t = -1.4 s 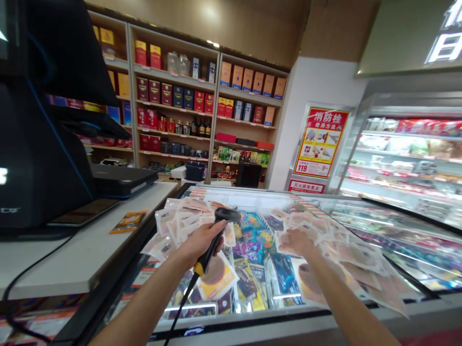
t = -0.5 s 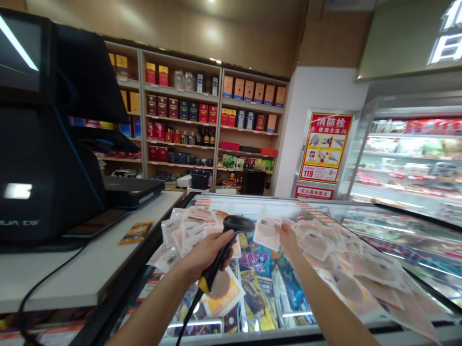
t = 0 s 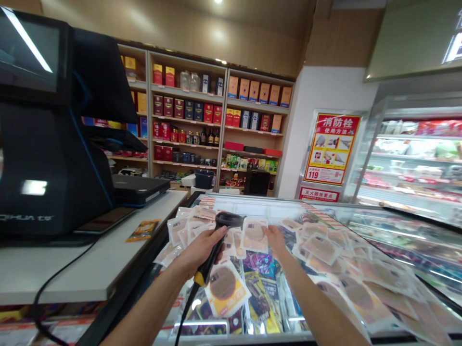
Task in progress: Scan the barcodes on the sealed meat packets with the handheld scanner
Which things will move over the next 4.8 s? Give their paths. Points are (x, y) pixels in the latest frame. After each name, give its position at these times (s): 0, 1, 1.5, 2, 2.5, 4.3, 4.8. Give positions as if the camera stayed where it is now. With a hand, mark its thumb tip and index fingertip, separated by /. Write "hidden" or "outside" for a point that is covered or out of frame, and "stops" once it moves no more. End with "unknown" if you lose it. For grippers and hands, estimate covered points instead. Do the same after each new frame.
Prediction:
black and yellow barcode scanner: (218, 239) (229, 243) (232, 242) (230, 246) (193, 240) (225, 243) (223, 243)
sealed meat packet: (255, 235) (244, 246) (244, 246) (244, 246) (244, 246) hidden hidden
sealed meat packet: hidden (319, 244) (291, 232) (272, 232) (243, 236) (243, 246) hidden
sealed meat packet: hidden hidden hidden hidden hidden (255, 224) (250, 234)
left hand: (225, 227)/(226, 241) (235, 231)/(235, 244) (240, 230)/(240, 243) (236, 231)/(237, 247) (203, 226)/(204, 238) (231, 229)/(232, 245) (232, 231)/(230, 244)
right hand: (264, 226)/(262, 229) (315, 246)/(332, 240) (293, 229)/(297, 217) (274, 229)/(281, 215) (244, 233)/(252, 216) (265, 226)/(262, 224) (258, 230)/(259, 228)

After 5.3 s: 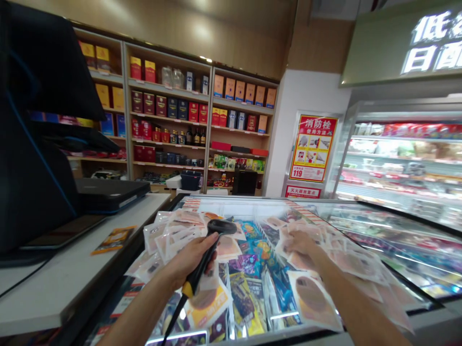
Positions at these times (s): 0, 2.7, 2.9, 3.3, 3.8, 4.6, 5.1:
black and yellow barcode scanner: (209, 249) (219, 252) (219, 251) (208, 250) (204, 259) (213, 252) (201, 252)
sealed meat packet: hidden (268, 243) (261, 236) (242, 237) (232, 247) stops
sealed meat packet: hidden hidden hidden hidden hidden (283, 259) (267, 237)
left hand: (218, 234)/(219, 249) (228, 236)/(227, 251) (227, 236)/(227, 250) (216, 235)/(216, 250) (212, 241)/(214, 256) (221, 237)/(221, 251) (209, 236)/(210, 251)

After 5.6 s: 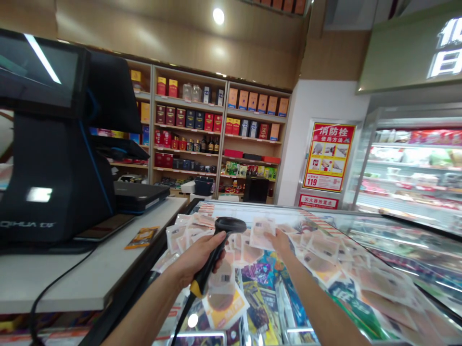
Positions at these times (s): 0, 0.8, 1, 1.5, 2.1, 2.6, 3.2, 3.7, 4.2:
black and yellow barcode scanner: (218, 246) (220, 248) (233, 251) (232, 251) (227, 248) (221, 246) (199, 247) (230, 247) (230, 250)
sealed meat packet: (263, 234) (243, 239) hidden hidden hidden hidden hidden hidden hidden
sealed meat packet: hidden hidden (320, 259) (300, 247) (277, 235) (268, 231) (236, 235) hidden hidden
sealed meat packet: hidden hidden hidden hidden hidden hidden hidden (313, 250) (275, 233)
left hand: (223, 232)/(226, 247) (228, 233)/(228, 248) (240, 237)/(241, 250) (239, 236)/(241, 249) (234, 233)/(235, 247) (228, 232)/(228, 246) (208, 232)/(207, 249) (239, 235)/(239, 248) (237, 236)/(236, 251)
right hand: (266, 233)/(266, 232) (284, 242)/(287, 238) (312, 260)/(318, 256) unknown

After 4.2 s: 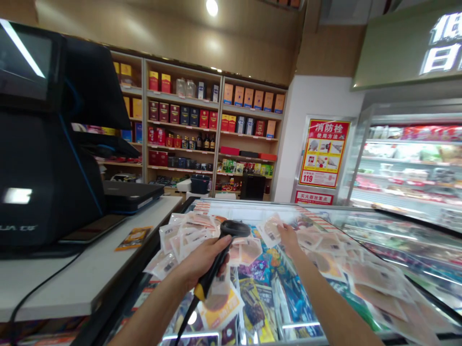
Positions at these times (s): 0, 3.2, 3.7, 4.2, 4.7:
black and yellow barcode scanner: (223, 250) (213, 238) (218, 241) (251, 243) (249, 243)
sealed meat packet: hidden (252, 214) (242, 222) stops
sealed meat packet: hidden hidden hidden (294, 231) (279, 220)
left hand: (230, 235)/(230, 251) (219, 224)/(220, 237) (226, 228)/(225, 241) (256, 229)/(256, 242) (255, 228)/(257, 243)
right hand: (279, 225)/(276, 224) (262, 222)/(261, 222) (262, 229)/(265, 226) (294, 240)/(299, 233) (280, 229)/(283, 221)

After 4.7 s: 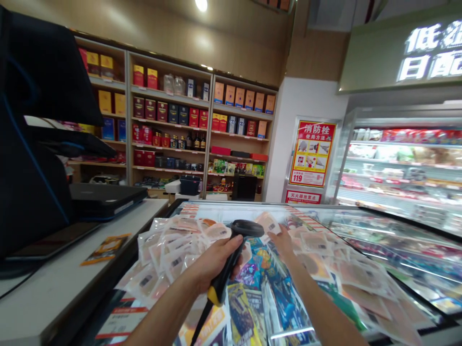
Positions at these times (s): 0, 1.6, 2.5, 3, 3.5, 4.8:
black and yellow barcode scanner: (235, 252) (219, 241) (227, 247) (226, 253) (224, 252) (241, 259)
sealed meat packet: (268, 224) (234, 236) hidden hidden hidden hidden
sealed meat packet: hidden (269, 222) (265, 235) (265, 228) (252, 244) hidden
left hand: (240, 235)/(243, 251) (224, 225)/(225, 241) (231, 230)/(233, 245) (234, 237)/(237, 254) (234, 236)/(235, 252) (250, 243)/(251, 261)
right hand: (270, 232)/(273, 223) (242, 222)/(241, 220) (264, 239)/(273, 232) (271, 227)/(269, 227) (259, 236)/(262, 231) (298, 239)/(296, 244)

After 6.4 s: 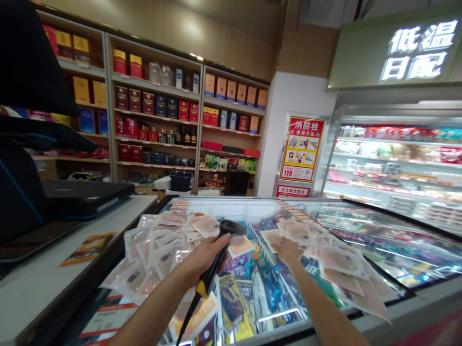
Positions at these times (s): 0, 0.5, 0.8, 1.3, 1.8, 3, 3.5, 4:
sealed meat packet: (272, 239) (269, 236) (267, 234) (263, 229) (236, 244) (243, 249) (243, 249) hidden
sealed meat packet: hidden hidden hidden hidden hidden (265, 230) (263, 230) (245, 238)

